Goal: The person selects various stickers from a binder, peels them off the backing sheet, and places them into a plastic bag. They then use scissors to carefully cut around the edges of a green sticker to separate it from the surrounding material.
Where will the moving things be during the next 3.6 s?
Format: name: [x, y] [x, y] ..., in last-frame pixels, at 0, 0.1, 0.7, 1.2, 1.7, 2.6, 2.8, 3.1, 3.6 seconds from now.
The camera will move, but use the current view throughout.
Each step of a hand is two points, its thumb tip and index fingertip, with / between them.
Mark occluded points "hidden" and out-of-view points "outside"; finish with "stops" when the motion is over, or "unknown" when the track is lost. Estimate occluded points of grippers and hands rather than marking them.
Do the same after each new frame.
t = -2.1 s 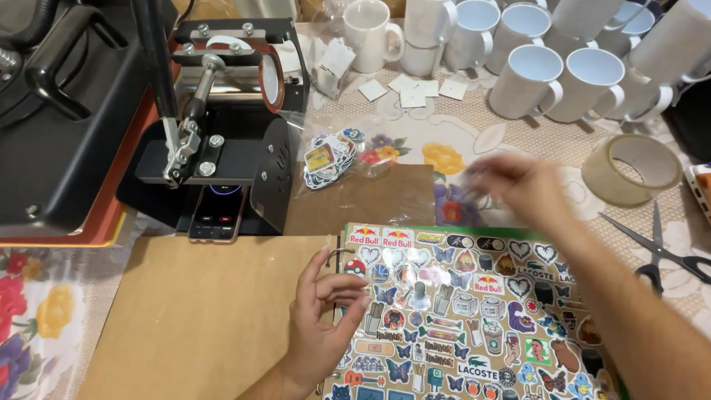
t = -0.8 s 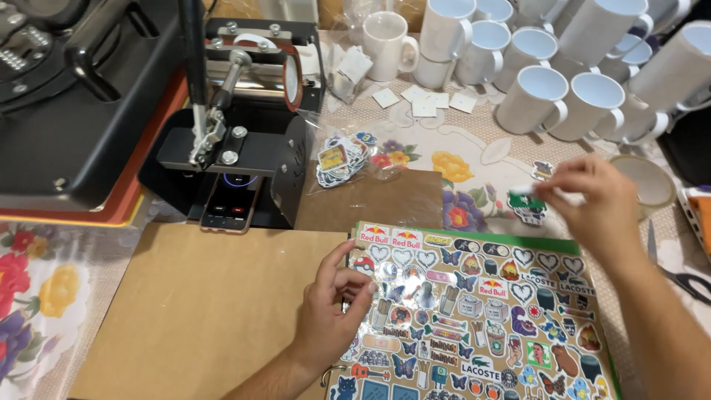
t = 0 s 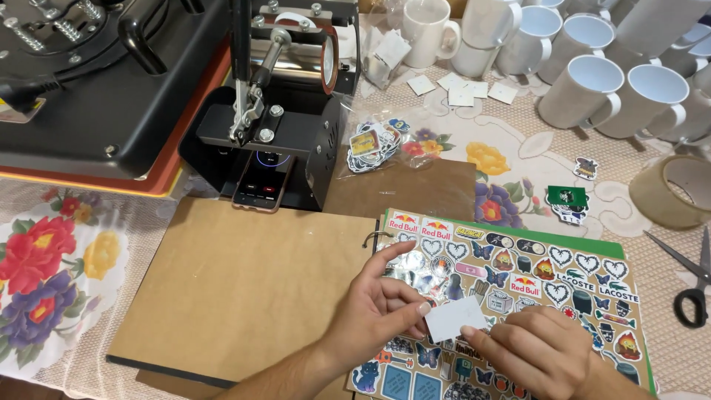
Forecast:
green rectangular sticker with white back: [454, 319] [454, 318] [463, 264] stops
clear plastic sleeve: [422, 278] [423, 277] [433, 290] [439, 295] [442, 301] [451, 303] [442, 304] [449, 314] [441, 313]
left hand: [428, 308]/[414, 244] [428, 307]/[413, 243] [431, 320]/[438, 294] [424, 320]/[442, 298] [426, 325]/[445, 299] [436, 326]/[454, 295] [421, 290]/[423, 292] [438, 313]/[439, 313] [433, 318]/[435, 318]
right hand: [477, 339]/[469, 329] [472, 339]/[464, 328] [509, 274]/[498, 250] [459, 302]/[456, 302] [462, 305]/[452, 292] [467, 308]/[462, 312] [472, 323]/[466, 321] [475, 331]/[466, 321] [485, 338]/[480, 309]

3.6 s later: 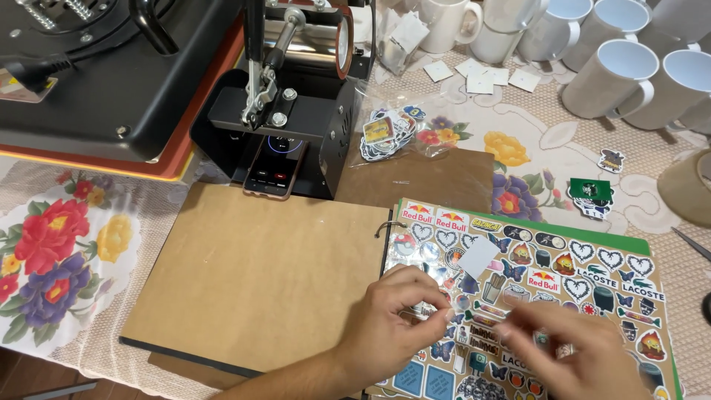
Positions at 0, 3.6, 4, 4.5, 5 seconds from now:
black-handled scissors: [700, 249] [560, 336] [575, 333] [580, 314] [699, 298]
clear plastic sleeve: [458, 308] [541, 304] [513, 273] [518, 275] [490, 284]
left hand: [449, 313]/[451, 313] [541, 307]/[542, 308] [528, 271]/[516, 218] [534, 269]/[516, 198] [509, 294]/[508, 214]
right hand: [501, 335]/[496, 305] [515, 362]/[543, 354] [586, 350]/[601, 322] [598, 358]/[611, 316] unknown

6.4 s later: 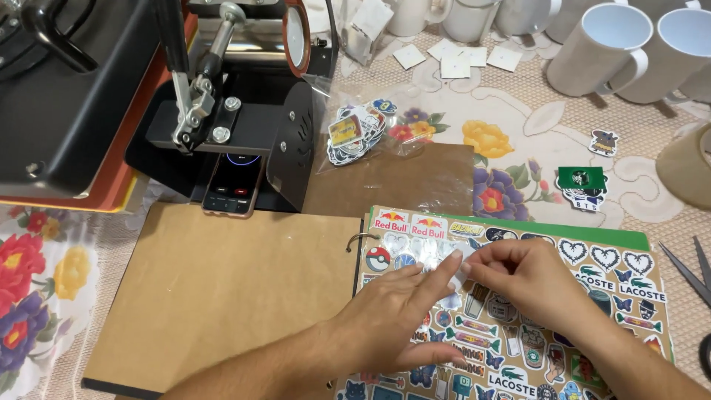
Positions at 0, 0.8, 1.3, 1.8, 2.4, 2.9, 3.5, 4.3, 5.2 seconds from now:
green rectangular sticker with white back: [455, 264] [458, 266] [463, 263] [461, 258] [599, 154] [562, 136] stops
green rectangular sticker with white back: [581, 178] [581, 178] [581, 178] [581, 178] [581, 178] [581, 178] [581, 178] [581, 178] [605, 188]
clear plastic sleeve: [428, 267] [428, 267] [428, 267] [428, 267] [428, 267] [428, 267] [448, 297] [481, 306] [593, 287]
left hand: [456, 360]/[452, 256] [458, 355]/[453, 260] [458, 354]/[458, 267] [459, 354]/[460, 270] [444, 319]/[456, 282] [440, 318]/[455, 282] [439, 331]/[454, 300] [446, 320]/[457, 303] [569, 196]/[562, 198]
right hand: [464, 266]/[463, 277] [474, 252]/[485, 245] [482, 244]/[468, 239] [479, 246]/[465, 249] [624, 161]/[619, 164] [569, 148]/[574, 159] [474, 282]/[454, 269] [519, 308]/[507, 302] [633, 273]/[628, 269]

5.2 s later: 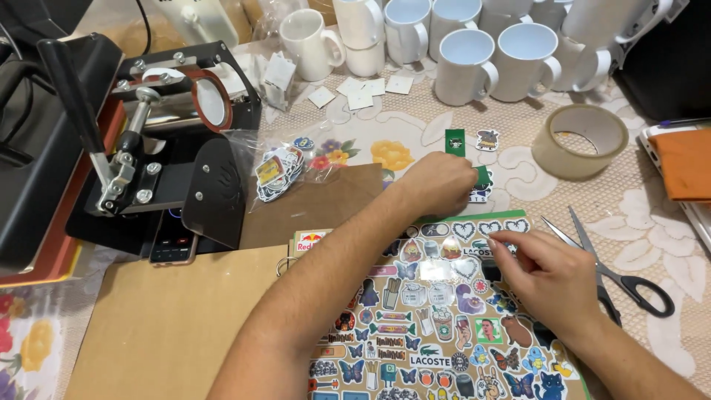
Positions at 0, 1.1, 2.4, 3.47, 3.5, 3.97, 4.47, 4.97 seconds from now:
green rectangular sticker with white back: [481, 177] [400, 285] [384, 297] [381, 286] [375, 297] [353, 290] [359, 301] [313, 294]
black-handled scissors: [595, 264] [595, 264] [595, 264] [595, 264] [595, 264] [601, 268] [606, 271] [662, 264]
left hand: [460, 188]/[458, 191] [390, 301]/[412, 250] [366, 321]/[389, 251] [373, 396]/[372, 313] [370, 377]/[360, 288] [368, 274]/[387, 275] [364, 294]/[393, 281] [329, 280]/[366, 262]
right hand: [495, 243]/[492, 241] [432, 297]/[430, 302] [429, 261]/[425, 269] [427, 293]/[429, 294] [428, 293]/[430, 296] [504, 245]/[511, 218] [615, 335]/[610, 310] [630, 308]/[638, 254]

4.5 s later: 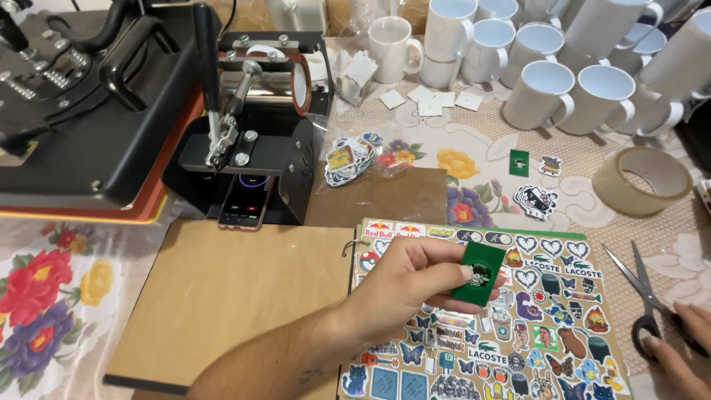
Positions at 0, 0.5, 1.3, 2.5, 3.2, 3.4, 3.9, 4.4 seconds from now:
green rectangular sticker with white back: [478, 274] [468, 257] [517, 248] [519, 253] [481, 253] [478, 255] [499, 252] [516, 246]
black-handled scissors: [650, 300] outside [542, 250] [546, 248] [528, 253] [524, 266] [611, 245] [636, 230]
left hand: [472, 272]/[497, 266] [476, 248]/[494, 240] [531, 230]/[526, 236] [534, 236]/[532, 241] [514, 249]/[496, 255] [509, 256]/[500, 258] [521, 263]/[516, 264] [544, 241]/[538, 240]
right hand: [653, 360]/[652, 335] [673, 336]/[686, 288] [489, 286]/[490, 250] [506, 280]/[500, 244] [507, 313]/[537, 325] [513, 329]/[539, 335] [531, 289]/[575, 292] [556, 262]/[593, 266]

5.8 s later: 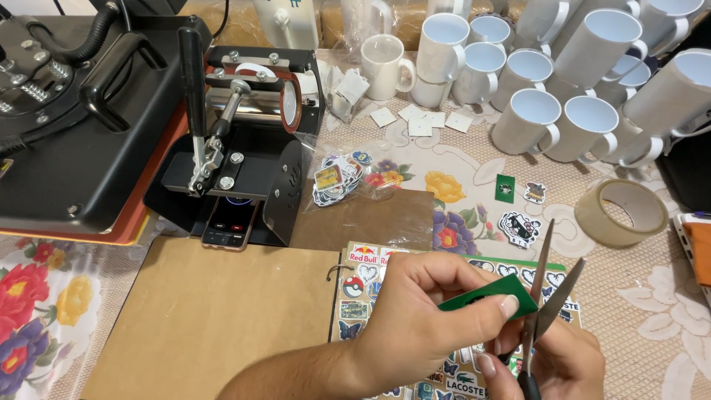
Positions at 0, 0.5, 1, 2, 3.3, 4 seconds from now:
green rectangular sticker with white back: [490, 300] [475, 292] [500, 381] [499, 321] [491, 306] [492, 306]
black-handled scissors: [530, 328] [616, 306] [585, 338] [659, 350] [534, 331] [533, 331]
left hand: [512, 304]/[504, 312] [497, 296]/[474, 306] [541, 394]/[521, 386] [514, 324]/[506, 331] [511, 312]/[503, 314] [512, 314]/[501, 318]
right hand: [477, 353]/[496, 355] [565, 350]/[571, 316] outside/[526, 358] [572, 365]/[606, 359] [483, 347]/[495, 350] [487, 344]/[492, 344]

